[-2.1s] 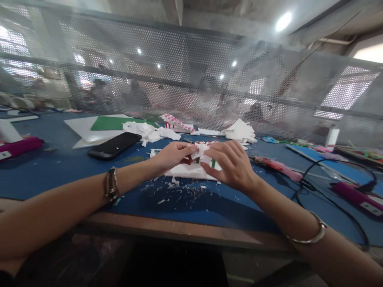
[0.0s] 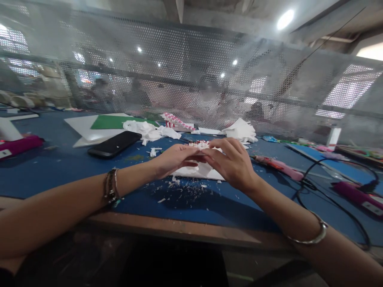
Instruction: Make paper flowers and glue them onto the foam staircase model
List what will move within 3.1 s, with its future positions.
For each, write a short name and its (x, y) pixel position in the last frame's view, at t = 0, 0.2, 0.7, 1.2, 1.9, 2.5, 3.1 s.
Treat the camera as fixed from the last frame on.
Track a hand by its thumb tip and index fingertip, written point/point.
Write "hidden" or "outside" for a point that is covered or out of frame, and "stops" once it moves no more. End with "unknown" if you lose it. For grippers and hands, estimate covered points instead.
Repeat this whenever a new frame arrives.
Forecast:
white tissue paper strip: (203, 162) (203, 160) (200, 162) (199, 163) (199, 161) (203, 156) (221, 180)
left hand: (200, 149)/(207, 157) (203, 151)/(202, 153) (204, 152)/(200, 152) (204, 153)/(200, 152) (202, 151)/(204, 152) (200, 148)/(201, 144) (204, 210)/(210, 197)
right hand: (205, 155)/(203, 154) (206, 153)/(203, 155) (204, 151)/(203, 155) (203, 152)/(204, 152) (204, 148)/(205, 160) (214, 139)/(216, 145) (210, 205)/(212, 209)

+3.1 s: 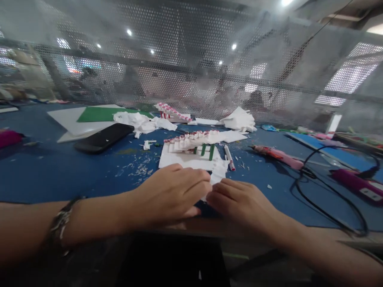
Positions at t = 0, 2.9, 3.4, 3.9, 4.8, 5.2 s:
left hand: (201, 205)/(207, 191) (208, 199)/(205, 199) (208, 200)/(205, 200) (205, 201)/(204, 199) (203, 195)/(201, 197) (207, 196)/(202, 195)

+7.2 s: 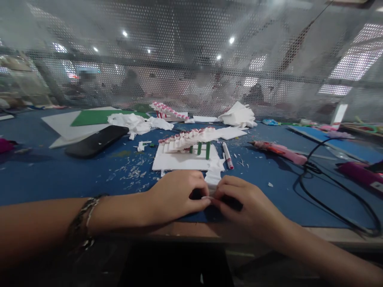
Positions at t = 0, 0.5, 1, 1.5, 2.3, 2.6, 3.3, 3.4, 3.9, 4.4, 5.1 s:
white tissue paper strip: (214, 176) (215, 176) (214, 170) (190, 142) (194, 152) (197, 154) (204, 156) (204, 156) (196, 157) (195, 158) (195, 162)
left hand: (208, 200)/(204, 203) (203, 198)/(208, 198) (213, 196)/(207, 195) (195, 123)/(197, 128) (194, 130)/(192, 137) (194, 132)/(193, 138) (199, 140)/(196, 142) (199, 141)/(197, 141) (197, 136)/(195, 136) stops
right hand: (215, 198)/(215, 206) (223, 202)/(216, 207) (217, 192)/(215, 198) (193, 125)/(194, 116) (194, 137)/(193, 134) (196, 137)/(193, 137) (195, 138)/(199, 138) (195, 137)/(200, 138) (196, 134)/(200, 137) (197, 136)/(201, 136) (199, 137)/(201, 134)

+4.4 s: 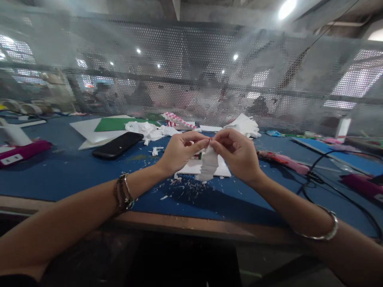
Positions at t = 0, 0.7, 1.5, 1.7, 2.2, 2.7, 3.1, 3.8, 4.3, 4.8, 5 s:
white tissue paper strip: (208, 162) (209, 165) (213, 164) (215, 164) (216, 163) (216, 163) (220, 161) (222, 163) (217, 158) stops
right hand: (211, 143)/(214, 144) (212, 144)/(214, 142) (208, 148)/(206, 143) (209, 148)/(205, 143) (209, 148)/(206, 144) (210, 148)/(206, 145) (211, 146)/(208, 148) (212, 145)/(215, 148) stops

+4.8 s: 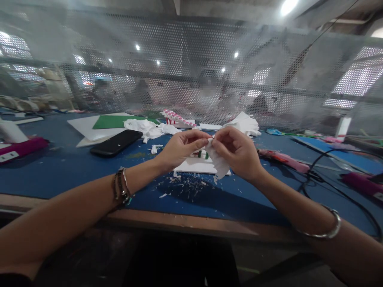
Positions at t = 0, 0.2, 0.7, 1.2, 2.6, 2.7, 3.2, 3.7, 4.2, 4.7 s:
left hand: (211, 143)/(212, 139) (216, 144)/(212, 138) (212, 141)/(209, 139) (215, 145)/(216, 141) (215, 145)/(217, 141) (214, 147)/(215, 142) (212, 141)/(210, 141) (210, 141)/(209, 141) (211, 144)/(211, 143) (212, 148)/(214, 147)
right hand: (212, 143)/(216, 144) (213, 142)/(215, 143) (213, 143)/(215, 143) (214, 144)/(212, 148) (212, 143)/(217, 145) (210, 143)/(217, 146) (208, 147)/(207, 141) (212, 144)/(206, 144) (213, 145)/(212, 147) (211, 145)/(216, 148)

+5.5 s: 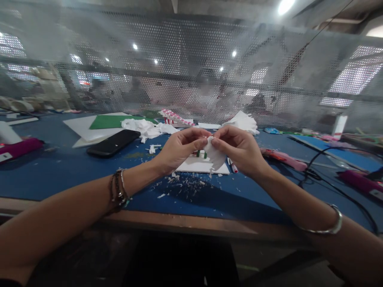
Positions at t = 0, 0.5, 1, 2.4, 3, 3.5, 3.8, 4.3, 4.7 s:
left hand: (209, 141)/(210, 137) (209, 142)/(211, 143) (211, 143)/(208, 143) (207, 147)/(210, 145) (210, 144)/(211, 142) (210, 143)/(209, 140) (210, 143)/(209, 142) (211, 147)/(214, 143) (209, 143)/(211, 141)

